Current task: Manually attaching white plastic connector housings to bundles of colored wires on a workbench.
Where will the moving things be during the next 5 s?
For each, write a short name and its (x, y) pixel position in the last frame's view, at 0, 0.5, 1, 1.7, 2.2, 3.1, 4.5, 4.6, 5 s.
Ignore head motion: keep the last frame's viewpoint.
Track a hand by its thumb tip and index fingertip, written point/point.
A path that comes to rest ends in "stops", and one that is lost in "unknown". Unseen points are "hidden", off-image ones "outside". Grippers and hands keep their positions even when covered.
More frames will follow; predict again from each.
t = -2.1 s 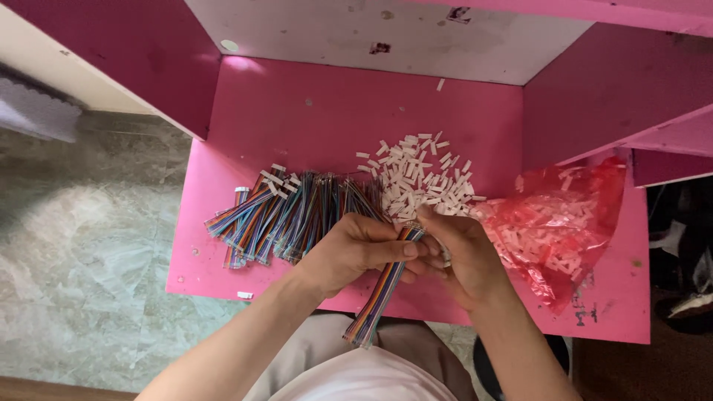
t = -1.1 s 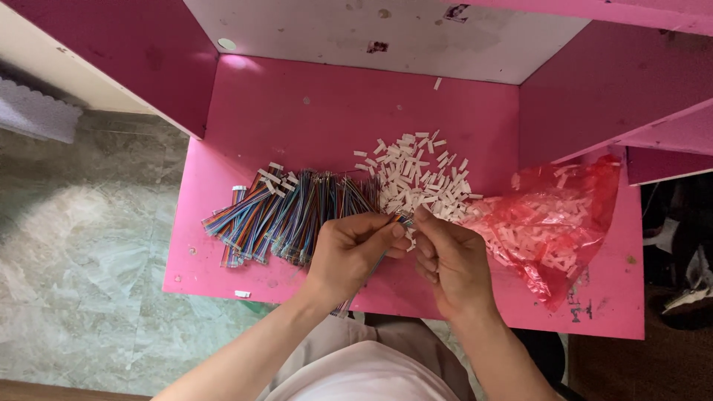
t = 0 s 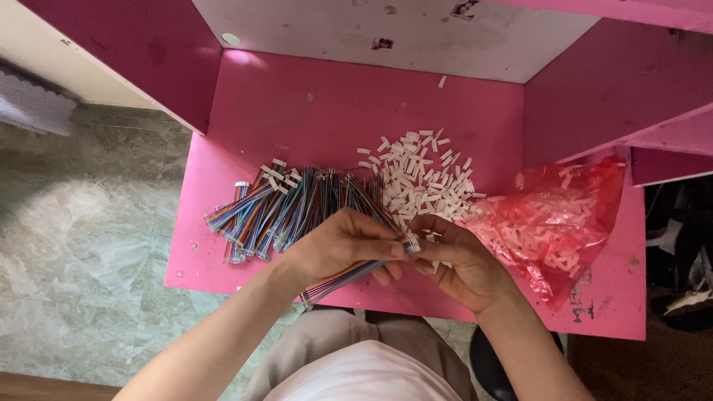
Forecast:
multicolored ribbon wire bundle: (354, 271) (349, 274) (347, 274) (346, 274) (347, 271) (354, 280) (327, 277) (288, 231) (276, 213)
white plastic connector housing: (413, 239) (421, 250) (422, 257) (419, 258) (418, 263) (418, 258) (372, 251) (314, 197) (295, 173)
left hand: (399, 254)/(405, 251) (399, 270)/(403, 268) (402, 268)/(404, 267) (399, 268)/(402, 268) (397, 272)/(401, 269) (404, 268)/(404, 267) (365, 254)/(362, 267) (307, 222)/(304, 219) (354, 222)/(356, 219)
right hand: (418, 249)/(411, 227) (432, 251)/(419, 239) (428, 259)/(415, 242) (426, 261)/(418, 247) (425, 265)/(417, 252) (423, 262)/(418, 250) (379, 256)/(379, 253) (394, 239)/(397, 249) (404, 234)/(407, 238)

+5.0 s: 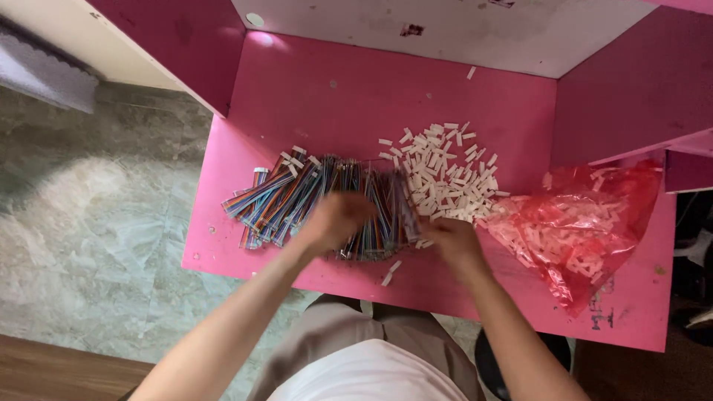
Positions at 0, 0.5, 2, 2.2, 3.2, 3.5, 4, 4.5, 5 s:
multicolored ribbon wire bundle: (405, 206) (460, 186) (424, 275) (424, 276) (417, 277) (414, 271) (384, 277) (388, 281) (388, 271)
white plastic connector housing: hidden hidden hidden hidden hidden hidden (426, 241) (433, 265) (433, 257)
left hand: (372, 216)/(373, 212) (447, 230)/(442, 235) (440, 245)/(438, 253) (441, 242)/(437, 251) (440, 240)/(435, 250) (443, 231)/(448, 237) (415, 254)/(416, 255) (420, 273)/(426, 275) (421, 269)/(421, 271)
right hand: (421, 230)/(423, 235) (443, 241)/(444, 257) (457, 215)/(454, 239) (462, 209)/(456, 258) (458, 210)/(459, 261) (442, 210)/(442, 226) (435, 241)/(426, 219) (438, 259)/(426, 248) (447, 256)/(437, 247)

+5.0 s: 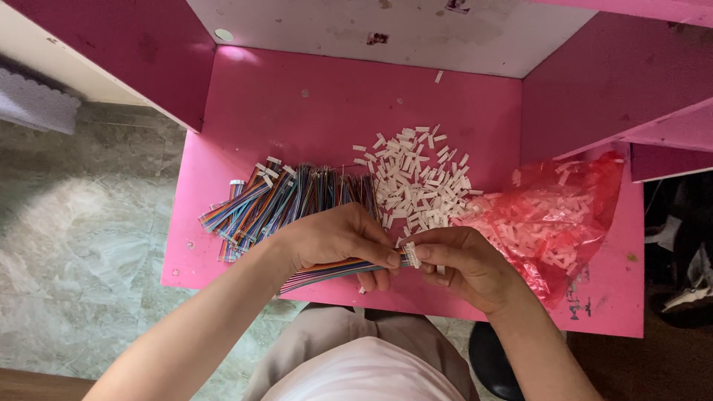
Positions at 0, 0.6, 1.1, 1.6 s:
left hand: (397, 268)/(398, 269) (397, 268)/(401, 268) (398, 264)/(401, 266) (392, 268)/(382, 277)

